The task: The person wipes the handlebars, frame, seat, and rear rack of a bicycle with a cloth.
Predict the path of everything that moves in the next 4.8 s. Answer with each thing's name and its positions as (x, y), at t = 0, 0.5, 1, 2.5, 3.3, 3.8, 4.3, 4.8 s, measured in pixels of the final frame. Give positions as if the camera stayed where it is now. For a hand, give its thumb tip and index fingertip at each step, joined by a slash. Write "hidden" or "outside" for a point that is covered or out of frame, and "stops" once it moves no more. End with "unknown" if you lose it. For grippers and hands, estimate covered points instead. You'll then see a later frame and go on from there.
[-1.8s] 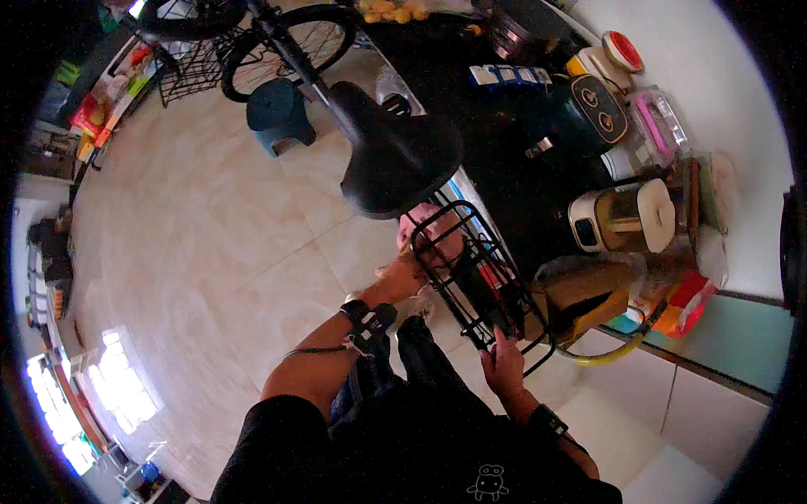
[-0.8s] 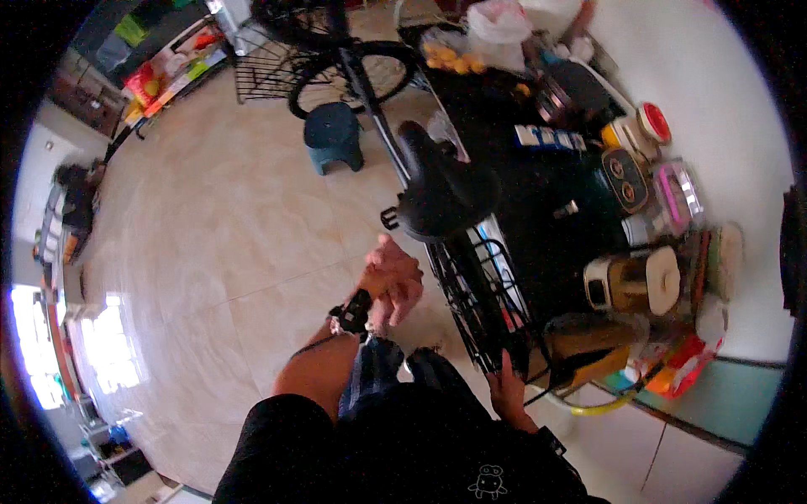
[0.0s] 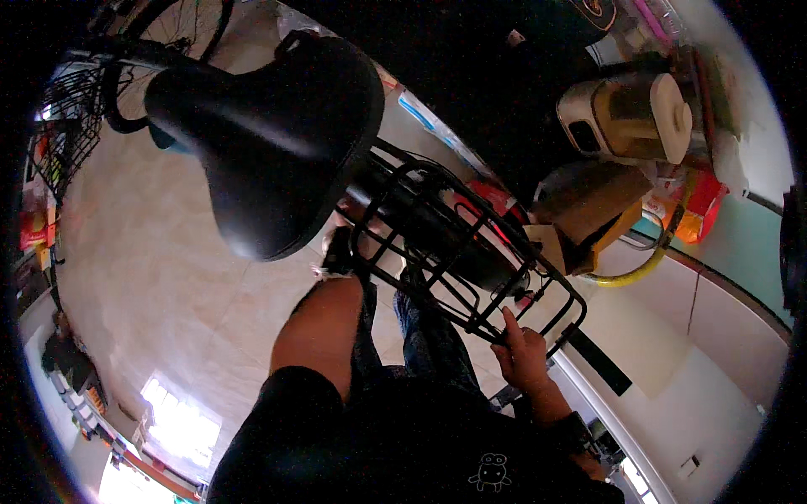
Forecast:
pink cleaning cloth: (337, 216) (341, 215) (189, 231) (322, 59) (587, 319) (554, 297) (564, 328) (519, 334)
left hand: (384, 200)/(377, 200) (355, 195)/(357, 199) (203, 185)/(211, 193) (346, 99)/(353, 47) (576, 372)/(581, 326) (431, 316)/(439, 248) (421, 300)/(431, 244) (411, 279)/(434, 243)
right hand: (493, 346)/(506, 304) (490, 342)/(504, 302) (483, 320)/(494, 281) (526, 326)/(536, 311) (599, 314)/(606, 278) (551, 316)/(570, 287) (571, 340)/(581, 315) (509, 346)/(536, 316)

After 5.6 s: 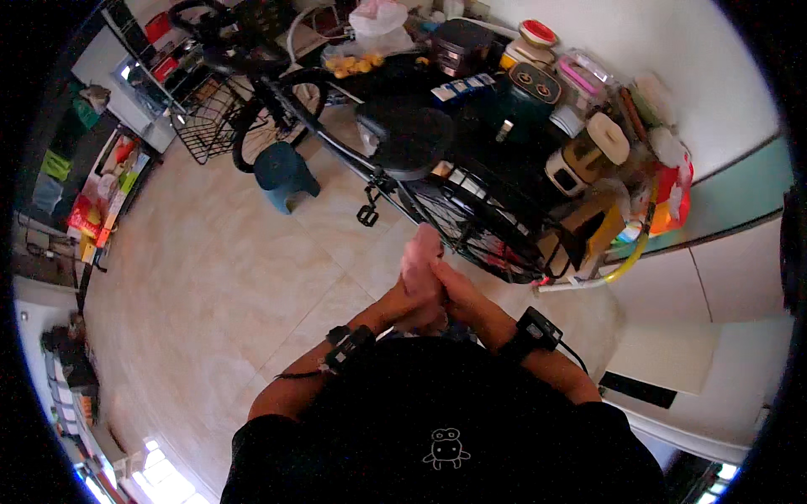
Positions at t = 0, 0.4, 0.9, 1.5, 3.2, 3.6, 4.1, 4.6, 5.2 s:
pink cleaning cloth: (422, 271) (387, 249) (386, 132) (407, 116) (280, 90) (280, 59) (367, 120) (427, 111) (494, 155)
left hand: (431, 289)/(422, 260) (401, 260)/(396, 238) (399, 162)/(400, 139) (409, 118)/(413, 104) (303, 57)/(299, 51) (290, 64)/(283, 46) (377, 106)/(384, 105) (448, 133)/(459, 121) (506, 155)/(510, 165)
right hand: (437, 258)/(424, 256) (470, 262)/(459, 260) (509, 271)/(516, 246) (504, 269)/(512, 243) (508, 267)/(513, 251) (502, 259)/(506, 242) (497, 258)/(501, 242) (499, 291)/(518, 269) (485, 317)/(502, 309)

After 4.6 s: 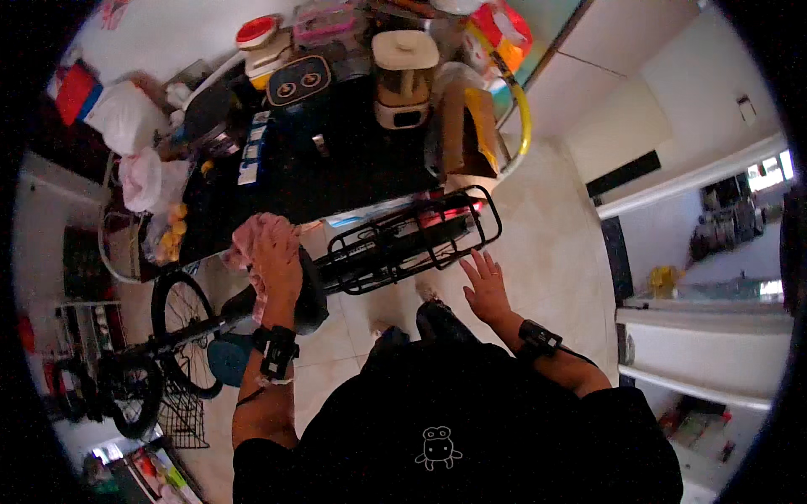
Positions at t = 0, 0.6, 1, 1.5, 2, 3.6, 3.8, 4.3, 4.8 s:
pink cleaning cloth: (261, 244) (345, 203) (446, 188) (455, 263) (329, 358) (341, 308) (362, 293) (404, 297) (404, 283)
left hand: (295, 237)/(289, 217) (354, 191)/(365, 190) (461, 198)/(464, 195) (445, 290)/(450, 287) (321, 334)/(324, 328) (345, 295)/(349, 289) (356, 272)/(363, 267) (399, 277)/(401, 270) (396, 266)/(402, 259)
right hand: (468, 286)/(464, 258) (480, 308)/(484, 287) (508, 299)/(507, 278) (515, 277)/(511, 262) (517, 304)/(516, 291) (518, 350)/(516, 337) (519, 354)/(516, 343) (512, 358)/(511, 346) (534, 366)/(534, 356)

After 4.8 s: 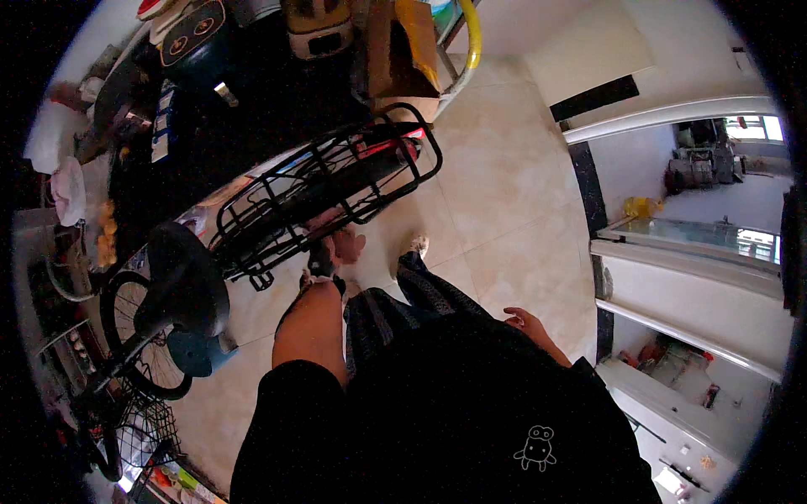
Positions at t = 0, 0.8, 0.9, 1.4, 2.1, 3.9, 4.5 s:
pink cleaning cloth: (340, 237) (444, 271) (406, 250) (425, 272) (448, 278) (599, 312) (592, 327)
left hand: (328, 218)/(335, 209) (423, 224)/(439, 237) (424, 251)/(431, 253) (384, 319)/(388, 286) (420, 329)/(421, 298) (559, 328)/(598, 277) (579, 350)/(588, 325)
right hand: (506, 320)/(505, 307) (438, 242)/(431, 219) (430, 233)/(413, 214) (466, 240)/(461, 228) (512, 269)/(509, 255) (573, 319)/(569, 291) (622, 323)/(615, 302)

